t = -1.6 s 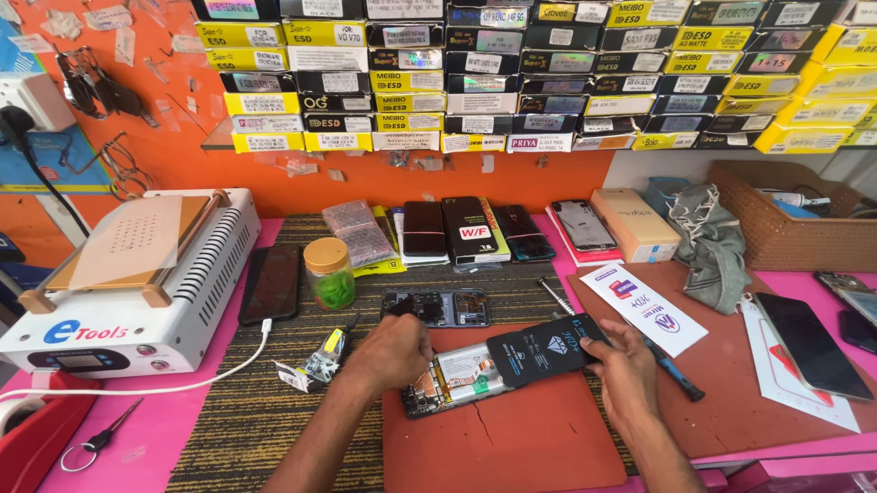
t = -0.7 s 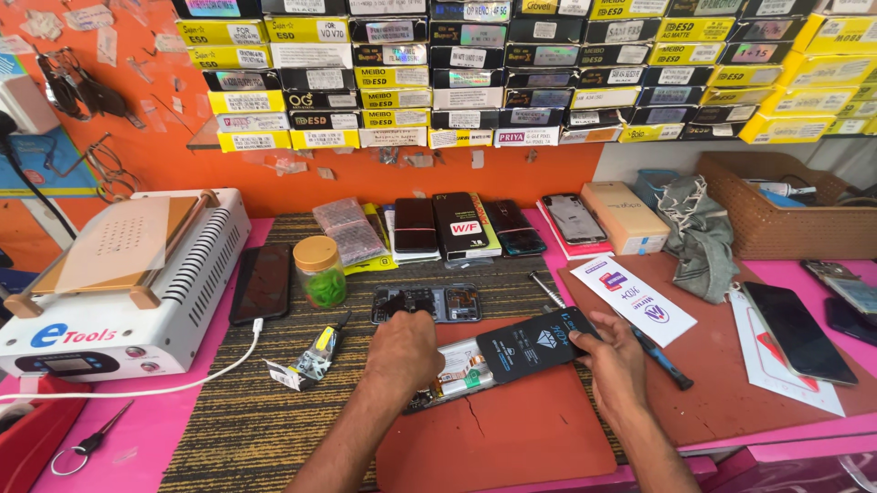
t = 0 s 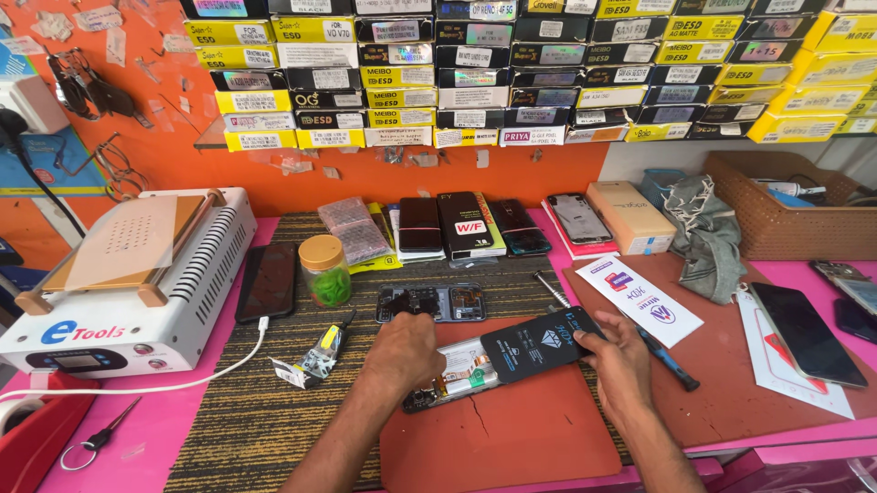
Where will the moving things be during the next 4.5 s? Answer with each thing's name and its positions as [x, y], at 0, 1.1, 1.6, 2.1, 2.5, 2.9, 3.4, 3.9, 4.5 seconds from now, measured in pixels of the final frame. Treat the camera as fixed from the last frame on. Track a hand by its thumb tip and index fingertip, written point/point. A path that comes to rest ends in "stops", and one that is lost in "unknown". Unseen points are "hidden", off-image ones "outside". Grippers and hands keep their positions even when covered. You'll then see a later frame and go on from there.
black replacement screen with printed film: [543, 344] [543, 344] [542, 343] [542, 343] [542, 345] [513, 351] [547, 344] stops
opened phone with exposed battery: [460, 371] [455, 373] [464, 369] [465, 368] [460, 372] [455, 371] [435, 380] stops
left hand: [428, 357]/[420, 347] [414, 359]/[419, 365] [431, 381]/[424, 372] [432, 380]/[426, 370] [431, 378]/[424, 375] [427, 378]/[422, 356] [408, 356]/[410, 348] [405, 341]/[403, 343] [408, 338]/[403, 340]
right hand: [580, 335]/[597, 312] [580, 335]/[598, 312] [580, 335]/[597, 313] [580, 334]/[597, 312] [579, 335]/[594, 313] [515, 335]/[515, 317] [449, 385]/[441, 378] [448, 386]/[438, 376] [458, 392]/[439, 385]

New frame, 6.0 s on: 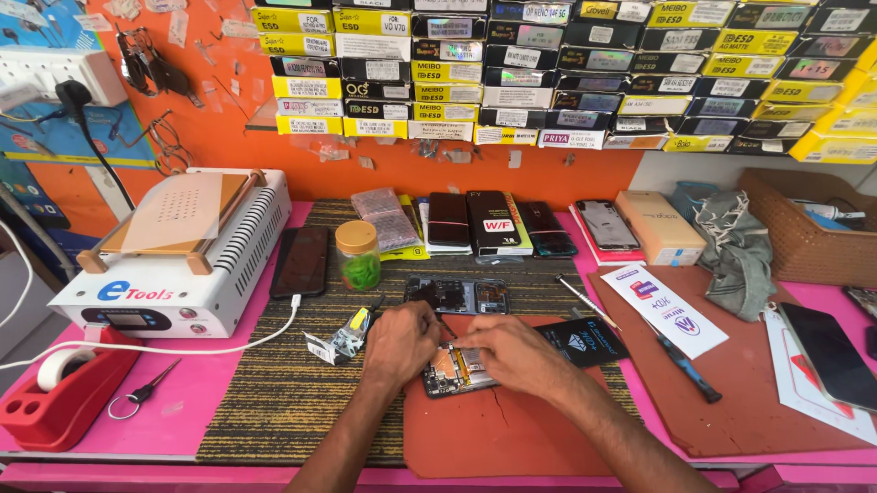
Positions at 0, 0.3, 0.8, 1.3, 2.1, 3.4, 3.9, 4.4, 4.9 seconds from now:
opened phone with exposed battery: [462, 368] [461, 367] [454, 366] [467, 358] [479, 357] [476, 361] [482, 353] [488, 353] [489, 353]
silver precision screwdriver: [586, 301] [586, 301] [586, 301] [586, 301] [585, 287] [522, 284] [539, 421] [535, 410] [529, 412]
left hand: [431, 326]/[428, 327] [430, 326]/[427, 327] [431, 323]/[426, 325] [431, 327]/[428, 328] [431, 332]/[432, 334] [432, 337]/[430, 340] [470, 399]/[462, 332] [466, 387]/[458, 342] [470, 384]/[459, 341]
right hand: [483, 353]/[455, 344] [481, 349]/[450, 344] [476, 354]/[454, 348] [479, 382]/[466, 358] [592, 293]/[597, 290] [527, 306]/[518, 301] [513, 413]/[520, 404] [504, 410]/[506, 397] [503, 415]/[502, 398]

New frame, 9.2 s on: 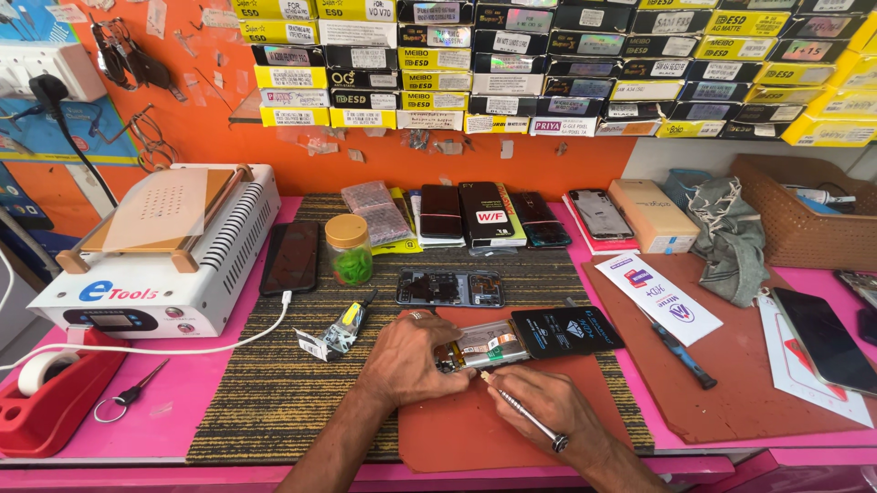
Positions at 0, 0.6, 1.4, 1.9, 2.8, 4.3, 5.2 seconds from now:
black replacement screen with printed film: [567, 331] [567, 331] [567, 331] [567, 331] [567, 331] [503, 343] [495, 266]
opened phone with exposed battery: [486, 345] [487, 345] [487, 345] [487, 344] [481, 350] [439, 367] [477, 333]
silver precision screwdriver: [523, 411] [524, 410] [524, 410] [524, 409] [655, 318] hidden [647, 345]
left hand: [465, 376]/[454, 335] [465, 377]/[454, 336] [466, 376]/[453, 333] [466, 375]/[453, 333] [473, 371]/[458, 333] [467, 320]/[451, 311] [510, 301]/[455, 267]
right hand: [495, 397]/[497, 385] [496, 399]/[497, 384] [497, 398]/[498, 383] [496, 397]/[497, 383] [644, 312]/[629, 285] [556, 346]/[508, 273] [531, 285]/[515, 284]

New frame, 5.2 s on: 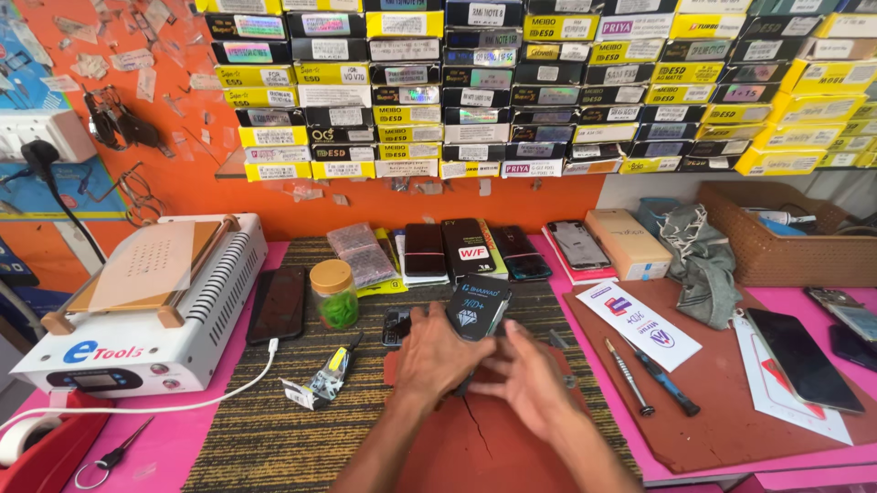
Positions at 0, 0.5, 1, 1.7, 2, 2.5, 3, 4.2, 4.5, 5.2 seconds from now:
black replacement screen with printed film: [476, 310] [468, 320] [465, 326] [464, 329] [464, 330] [464, 332] [464, 335] [468, 368] [471, 396] [471, 394]
opened phone with exposed battery: [463, 377] hidden hidden hidden hidden hidden hidden [455, 302] [463, 324] [458, 322]
left hand: [493, 343]/[439, 311] [443, 301]/[448, 303] [429, 307]/[440, 288] [427, 306]/[450, 308] [428, 308]/[450, 311] [428, 308]/[451, 310] [429, 309]/[453, 311] [424, 309]/[443, 297] [423, 309]/[451, 312] [419, 305]/[442, 309]
right hand: [514, 326]/[498, 325] [494, 318]/[483, 300] [490, 324]/[487, 298] [490, 328]/[479, 308] [491, 327]/[476, 307] [494, 327]/[476, 312] [497, 325]/[477, 321] [491, 343]/[485, 310] [488, 339]/[485, 305] [483, 360]/[489, 348]

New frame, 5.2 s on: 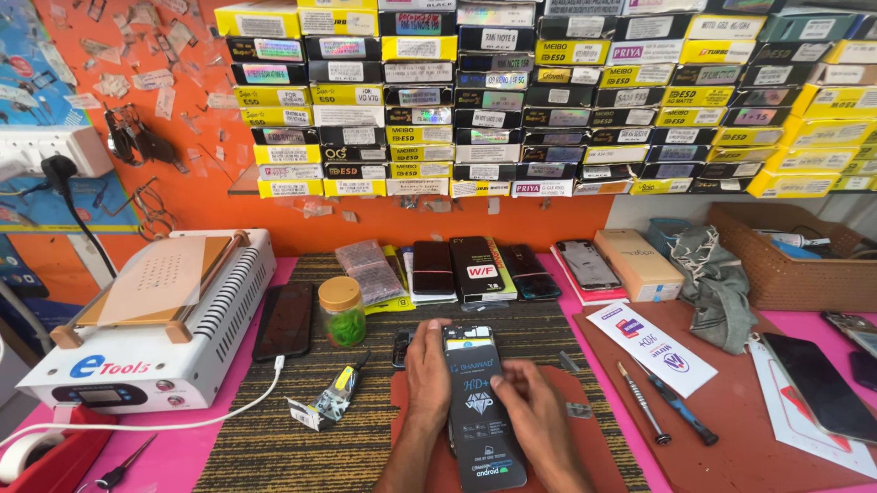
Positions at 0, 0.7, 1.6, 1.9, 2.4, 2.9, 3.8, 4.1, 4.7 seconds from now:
black replacement screen with printed film: [482, 416] [477, 379] stops
right hand: [494, 381]/[500, 368] [498, 371]/[499, 363] [500, 342]/[495, 317] stops

